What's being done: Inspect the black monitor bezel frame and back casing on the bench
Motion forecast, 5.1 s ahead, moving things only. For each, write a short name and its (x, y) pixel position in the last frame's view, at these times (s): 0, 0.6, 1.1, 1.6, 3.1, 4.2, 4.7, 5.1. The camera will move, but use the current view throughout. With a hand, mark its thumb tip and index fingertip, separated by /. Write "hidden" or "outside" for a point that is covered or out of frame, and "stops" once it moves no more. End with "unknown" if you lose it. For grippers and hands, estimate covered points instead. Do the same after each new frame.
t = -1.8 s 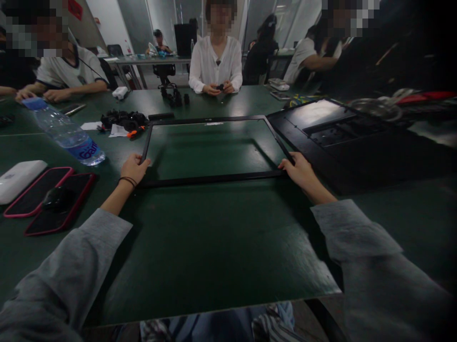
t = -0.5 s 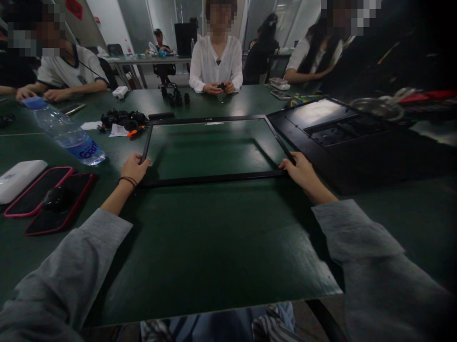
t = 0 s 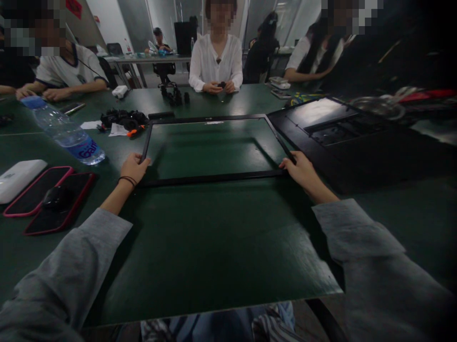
black monitor bezel frame: (214, 148) (214, 148) (215, 148) (214, 149) (213, 145) (214, 155) (216, 138) (224, 128)
black monitor back casing: (350, 138) (350, 138) (350, 138) (350, 138) (350, 138) (350, 138) (355, 142) (264, 138)
left hand: (149, 160)/(144, 160) (149, 160)/(144, 160) (149, 160)/(143, 160) (149, 160)/(144, 160) (146, 156)/(141, 157) (170, 187)/(169, 180) (164, 177)/(161, 174) (162, 173)/(158, 170)
right hand: (282, 160)/(283, 159) (283, 161)/(283, 157) (284, 161)/(282, 159) (283, 161)/(283, 159) (285, 156)/(286, 150) unknown

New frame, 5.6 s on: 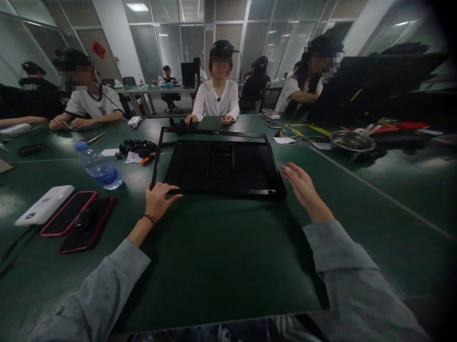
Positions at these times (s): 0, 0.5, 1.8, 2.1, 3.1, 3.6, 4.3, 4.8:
black monitor bezel frame: (217, 162) (223, 165) (215, 170) (213, 172) stops
black monitor back casing: (221, 166) (223, 165) (215, 170) (213, 172) stops
left hand: (181, 195)/(178, 190) (187, 190)/(185, 186) (163, 183)/(160, 178) (159, 187)/(154, 182) (195, 199)/(184, 174) (219, 205)/(216, 178) (216, 215)/(214, 182) (219, 220)/(235, 213)
right hand: (287, 169)/(287, 163) (279, 181)/(282, 169) (275, 183)/(276, 174) (271, 183)/(272, 174) (219, 193)/(228, 171) (203, 208)/(195, 189) (206, 199)/(213, 172) unknown

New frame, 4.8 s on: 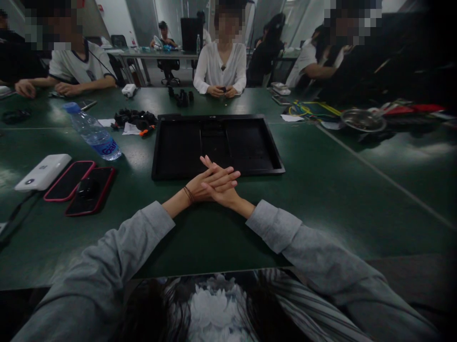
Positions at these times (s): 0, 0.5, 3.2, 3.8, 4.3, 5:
black monitor bezel frame: (216, 146) (216, 146) (216, 146) (284, 108) (219, 135) (220, 123)
left hand: (220, 191)/(236, 185) (218, 186)/(230, 184) (161, 157)/(162, 156) (161, 152)/(153, 145) (155, 148)/(151, 159) (161, 152)/(159, 162)

